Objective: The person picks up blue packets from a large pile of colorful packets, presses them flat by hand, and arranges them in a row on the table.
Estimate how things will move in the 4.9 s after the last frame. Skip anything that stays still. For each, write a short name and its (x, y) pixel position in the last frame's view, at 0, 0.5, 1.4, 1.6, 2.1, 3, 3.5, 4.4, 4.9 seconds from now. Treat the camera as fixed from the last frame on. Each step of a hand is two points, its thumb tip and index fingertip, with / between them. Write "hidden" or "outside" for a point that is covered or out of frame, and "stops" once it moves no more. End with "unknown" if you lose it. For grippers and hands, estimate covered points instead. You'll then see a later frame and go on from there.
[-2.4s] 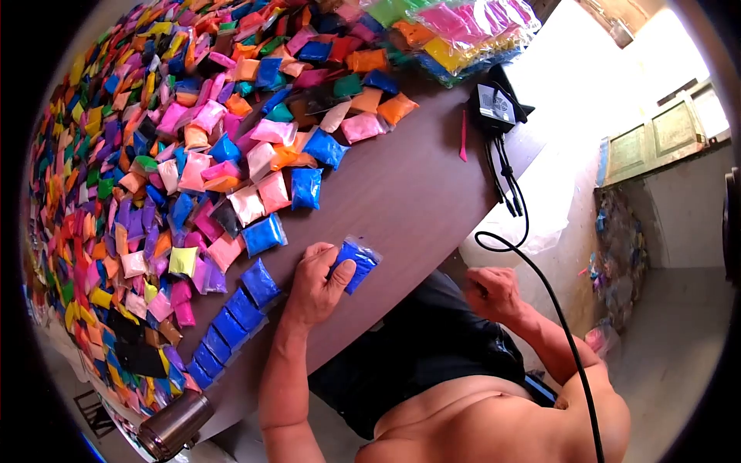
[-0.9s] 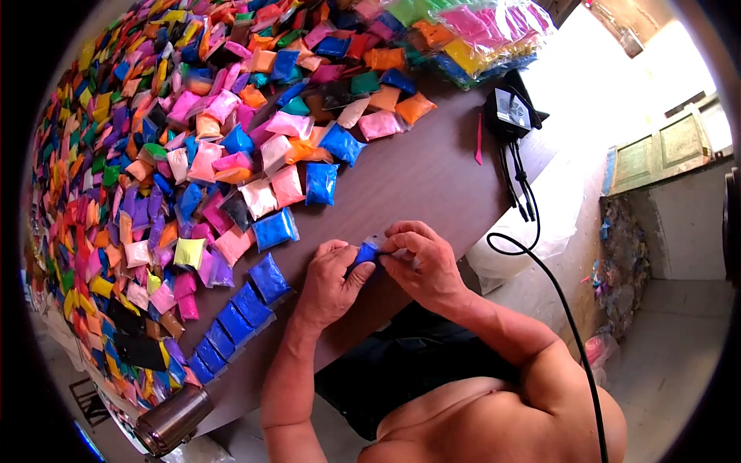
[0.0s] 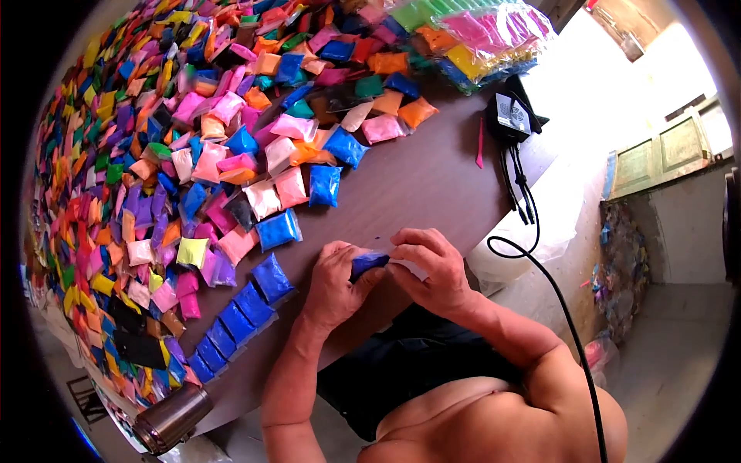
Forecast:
right hand: (395, 266)/(398, 251) (387, 268)/(384, 251) (387, 265)/(383, 256) (384, 265)/(379, 257) (382, 266)/(374, 255) (402, 254)/(395, 244) (389, 261)/(386, 248) (389, 265)/(383, 249) (389, 265)/(386, 254)

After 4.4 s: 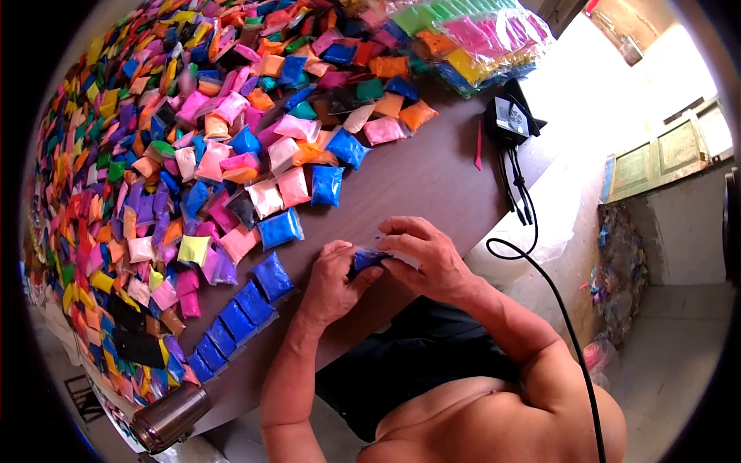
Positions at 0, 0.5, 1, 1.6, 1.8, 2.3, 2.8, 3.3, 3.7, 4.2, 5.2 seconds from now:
right hand: (390, 263)/(385, 247) (390, 264)/(388, 253) (387, 265)/(389, 252) (387, 262)/(385, 251) (385, 263)/(382, 250) (382, 265)/(377, 261) (401, 257)/(395, 249) (390, 266)/(391, 256) (394, 266)/(392, 251) (395, 259)/(397, 252) (394, 234)/(386, 232)

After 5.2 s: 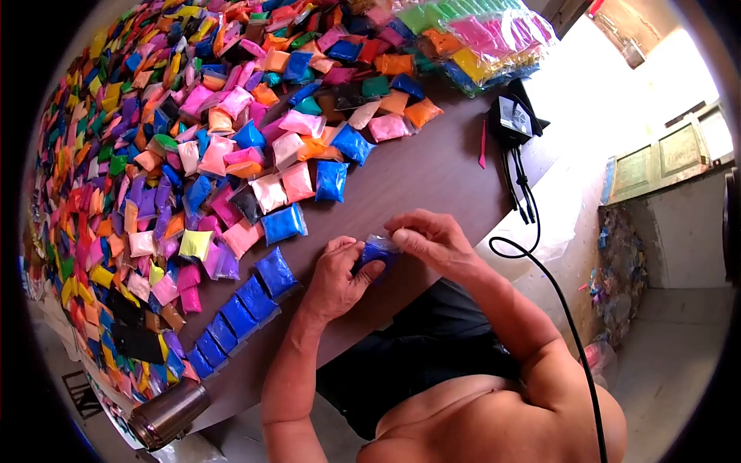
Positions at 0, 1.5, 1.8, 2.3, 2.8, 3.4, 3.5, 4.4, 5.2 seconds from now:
dark blue packet: (377, 255) (373, 250) (376, 250) (397, 206) (293, 245) (295, 266) (294, 265) (272, 274) (305, 262)
left hand: (384, 263)/(365, 248) (384, 265)/(368, 247) (385, 268)/(372, 252) (384, 270)/(378, 260) (389, 267)/(384, 236) (398, 266)/(399, 239) (395, 269)/(397, 241) (388, 264)/(391, 243) (406, 275)/(390, 272)
right hand: (400, 230)/(391, 228) (383, 234)/(384, 228) (382, 243)/(385, 232) (397, 212)/(398, 203) (307, 249)/(298, 231) (325, 260)/(315, 248) (312, 266)/(300, 251) (281, 289)/(265, 275) (250, 329)/(242, 323)

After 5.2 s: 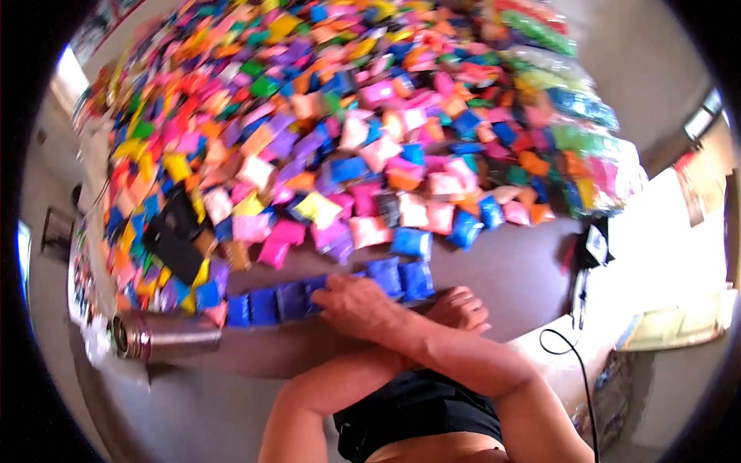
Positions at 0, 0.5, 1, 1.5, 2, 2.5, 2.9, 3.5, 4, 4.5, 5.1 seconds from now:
right hand: (329, 310)/(325, 302) (320, 316)/(327, 307) (412, 206)/(413, 192) (498, 133)/(513, 124) (482, 122)/(495, 116) (504, 101)/(514, 90) (494, 129)/(485, 117) (490, 101)/(497, 94) (471, 127)/(478, 115) (434, 88)/(445, 81) (475, 95)/(483, 93)

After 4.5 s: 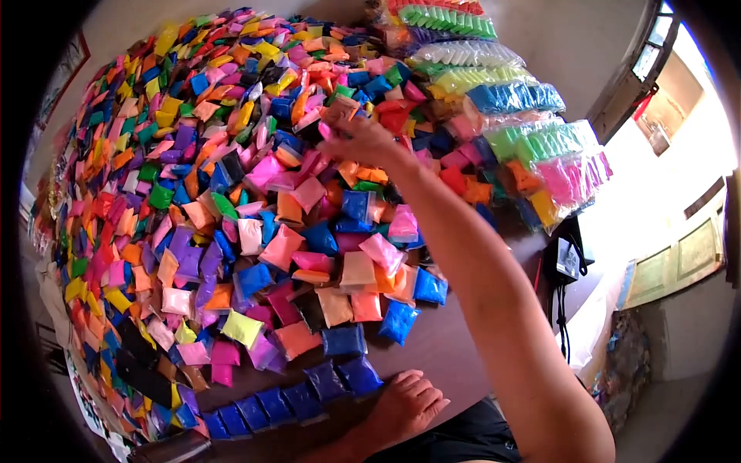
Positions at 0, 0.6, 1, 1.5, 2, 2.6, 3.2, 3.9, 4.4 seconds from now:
right hand: (325, 143)/(341, 126) (377, 135)/(388, 127) (292, 169)/(311, 141) (324, 222)/(329, 207) (359, 271)/(366, 221) (368, 189)/(355, 164) (361, 291)/(346, 261) (266, 347)/(237, 308) (322, 228)/(312, 202)

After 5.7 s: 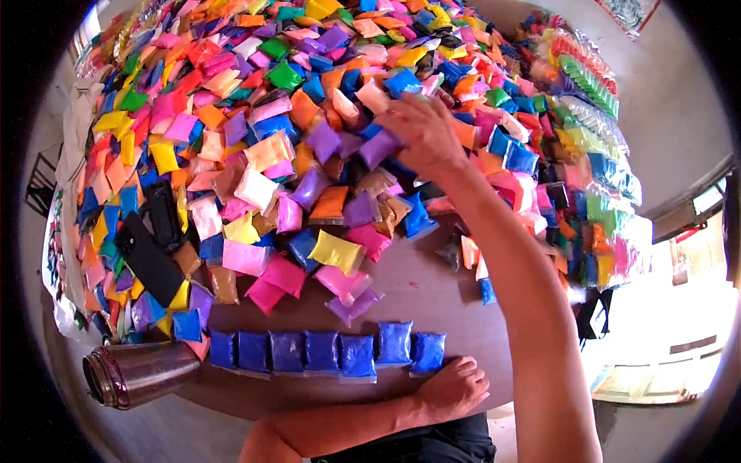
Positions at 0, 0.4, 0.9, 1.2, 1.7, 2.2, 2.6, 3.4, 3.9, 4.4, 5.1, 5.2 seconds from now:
dark blue packet: hidden hidden hidden hidden hidden hidden hidden (270, 168) (431, 276) (499, 359) (509, 363) (509, 364)
pale yellow packet: (336, 251) (336, 251) (379, 234) (401, 225) (433, 212) stops
left hand: (486, 396)/(479, 390) (487, 396)/(478, 390) (491, 396)/(490, 387) (484, 396)/(478, 390) (486, 396)/(477, 390) (483, 396)/(479, 389) (490, 393)/(492, 383) (494, 394)/(509, 390) (486, 393)/(479, 389) (498, 396)/(487, 388) (497, 380)/(486, 378) (499, 380)/(489, 379)
right hand: (403, 148)/(381, 117) (493, 142)/(489, 129) (273, 271)/(253, 219) (354, 190)/(343, 168) (428, 150)/(436, 131) (300, 218)/(288, 191) (310, 185)/(301, 167) (270, 179)/(284, 167) (429, 278)/(421, 275) (503, 362)/(494, 344) (517, 367)/(507, 362) (508, 369)/(502, 363)

